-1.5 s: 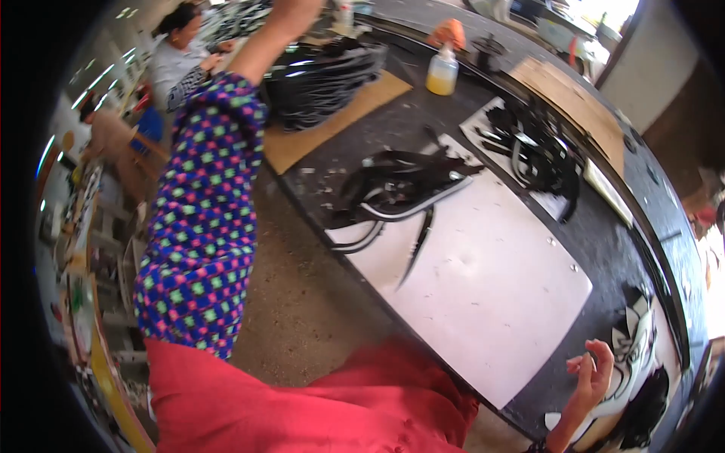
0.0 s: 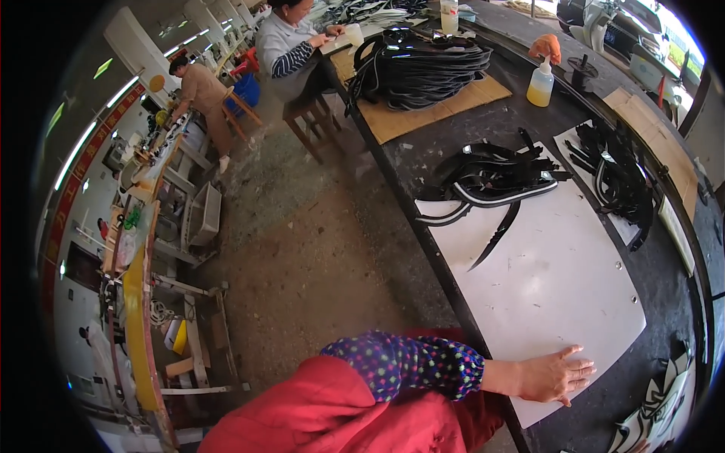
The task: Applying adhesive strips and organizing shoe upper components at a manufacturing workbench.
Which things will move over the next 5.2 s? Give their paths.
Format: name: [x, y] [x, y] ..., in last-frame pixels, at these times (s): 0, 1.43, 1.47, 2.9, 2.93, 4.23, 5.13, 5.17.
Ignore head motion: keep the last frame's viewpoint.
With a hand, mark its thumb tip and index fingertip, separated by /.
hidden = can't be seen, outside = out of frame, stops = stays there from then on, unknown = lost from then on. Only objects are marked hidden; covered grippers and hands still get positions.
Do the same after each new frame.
glossy black shoe upper panel with white backing: [655, 413] [646, 434] [650, 427] [559, 342] [559, 342] [621, 355] [610, 328] [610, 328]
curved black strip with white adhesive tape: [507, 198] [507, 198] [507, 198] [519, 202] [516, 202] [522, 267] [520, 273] [520, 274]
left hand: [566, 407]/[587, 380] [592, 417]/[608, 399] [595, 424]/[615, 402] [507, 195]/[525, 187] [506, 197]/[525, 190] [531, 308]/[551, 310] [531, 319]/[550, 318] [531, 319]/[549, 318]

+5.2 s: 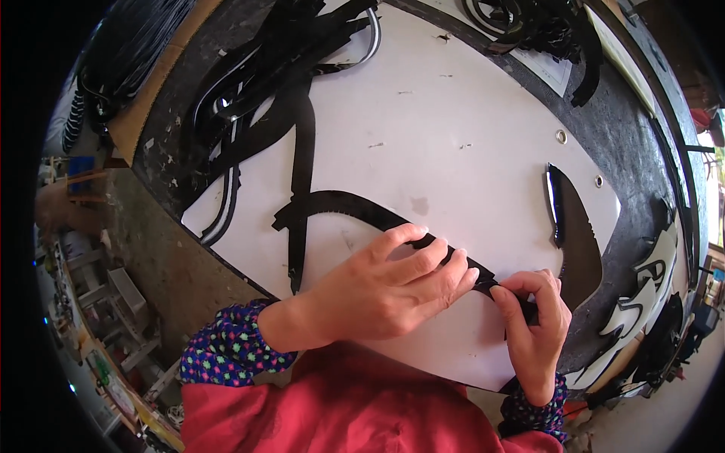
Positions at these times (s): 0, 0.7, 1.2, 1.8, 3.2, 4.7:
glossy black shoe upper panel with white backing: [581, 266] [579, 257] [581, 259] [586, 283] [588, 290] [587, 289]
left hand: [440, 283]/[469, 271] [440, 286]/[466, 275] [440, 291]/[461, 278] [467, 317]/[476, 300] [478, 330]/[484, 315] [463, 303]/[464, 294]
right hand: [496, 291]/[507, 287] [501, 291]/[512, 288] [504, 295]/[515, 292] [501, 308]/[514, 306] [500, 314]/[508, 308] [500, 315]/[509, 310]

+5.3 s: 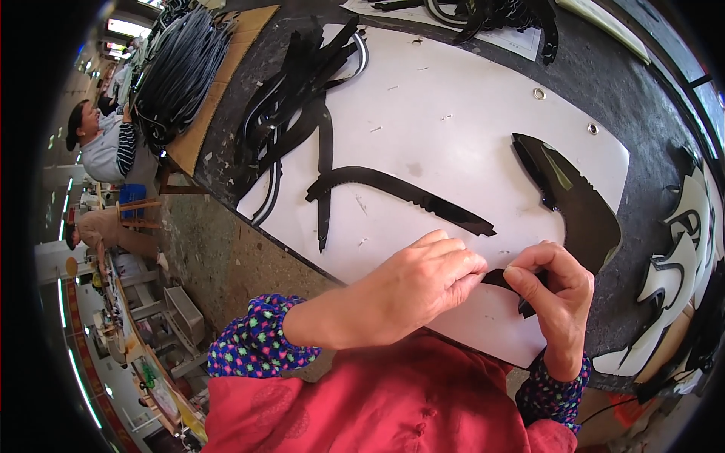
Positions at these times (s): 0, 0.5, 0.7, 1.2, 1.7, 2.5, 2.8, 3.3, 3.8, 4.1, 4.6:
glossy black shoe upper panel with white backing: [594, 230] [593, 231] [595, 232] [590, 229] [594, 221] [589, 204] [590, 202] [588, 211] stops
left hand: [475, 282]/[481, 267] [457, 273]/[465, 271] [439, 256]/[441, 250] [486, 284]/[470, 263] [437, 239]/[455, 223] [450, 254]/[461, 242] [448, 252]/[463, 235] [471, 257]/[470, 246] [464, 257]/[471, 243] [458, 255]/[464, 244] [452, 244]/[456, 236]
right hand: [505, 275]/[514, 269] [501, 274]/[511, 269] [505, 274]/[514, 268] [501, 282]/[512, 269] [537, 274]/[545, 271] [524, 255]/[531, 257] [524, 258]/[533, 256] [517, 264]/[525, 262] stops

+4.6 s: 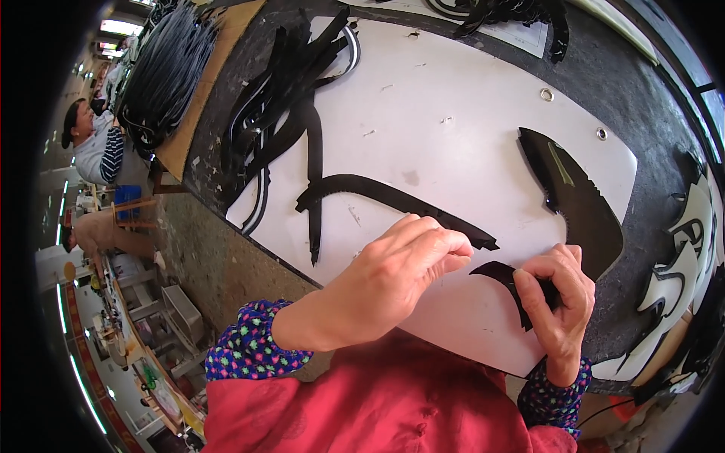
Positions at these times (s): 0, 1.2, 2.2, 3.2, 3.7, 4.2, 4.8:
left hand: [451, 257]/[456, 249] [461, 279]/[472, 263] [352, 257]/[368, 255] [479, 277]/[481, 261] [473, 283]/[467, 279] [443, 263]/[423, 259] [480, 255]/[467, 247]
right hand: [516, 278]/[526, 277] [515, 279]/[525, 278] [523, 274]/[533, 274] [523, 274]/[535, 272] [533, 271]/[540, 274] [532, 258]/[539, 260] [523, 267]/[531, 268]

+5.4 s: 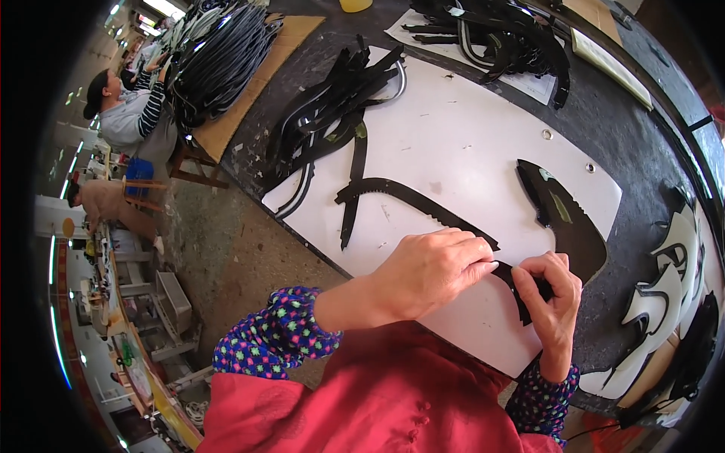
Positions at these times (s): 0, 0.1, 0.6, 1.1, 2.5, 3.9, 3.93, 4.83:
glossy black shoe upper panel with white backing: [581, 242] [581, 245] [581, 242] [582, 243] [587, 259] [580, 248] [583, 248] [583, 231]
left hand: [486, 271]/[488, 254] [480, 272]/[484, 257] [465, 266]/[473, 254] [483, 269]/[486, 260] [505, 288]/[513, 272] [446, 260]/[456, 246] [446, 257]/[455, 242] [458, 262]/[479, 247]
right hand: [514, 274]/[521, 274] [513, 275]/[521, 275] [513, 274]/[521, 275] [521, 273]/[526, 271] [525, 288]/[534, 282] [503, 281]/[517, 280] [502, 282]/[516, 281] [520, 269]/[525, 274]

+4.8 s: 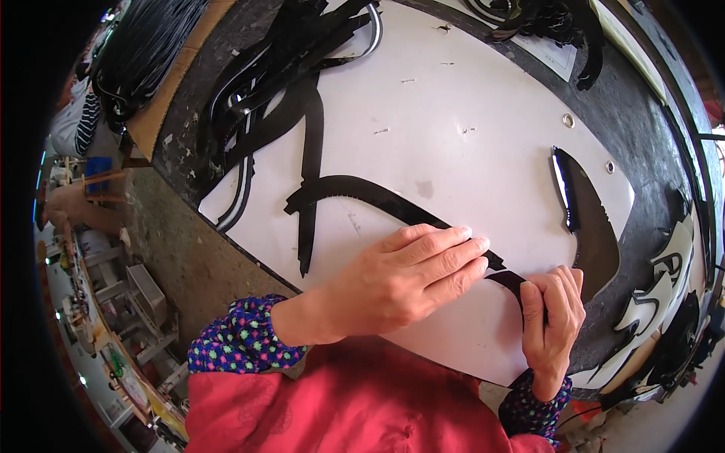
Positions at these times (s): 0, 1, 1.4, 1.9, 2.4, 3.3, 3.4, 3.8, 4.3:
glossy black shoe upper panel with white backing: [598, 246] [583, 277] [600, 270] [596, 273] [596, 272] [597, 252] [598, 253] [596, 247] [596, 243]
left hand: [450, 278]/[477, 259] [479, 316]/[473, 307] [496, 316]/[507, 297] [498, 317]/[497, 304] [492, 307]/[487, 300] [447, 280]/[471, 269] [448, 281]/[468, 271] [450, 281]/[465, 274] [450, 283]/[461, 280]
right hand: [522, 282]/[527, 288] [533, 332]/[542, 321] [531, 315]/[540, 314] [525, 312]/[532, 314] [522, 310]/[529, 311] [521, 280]/[526, 288] stops

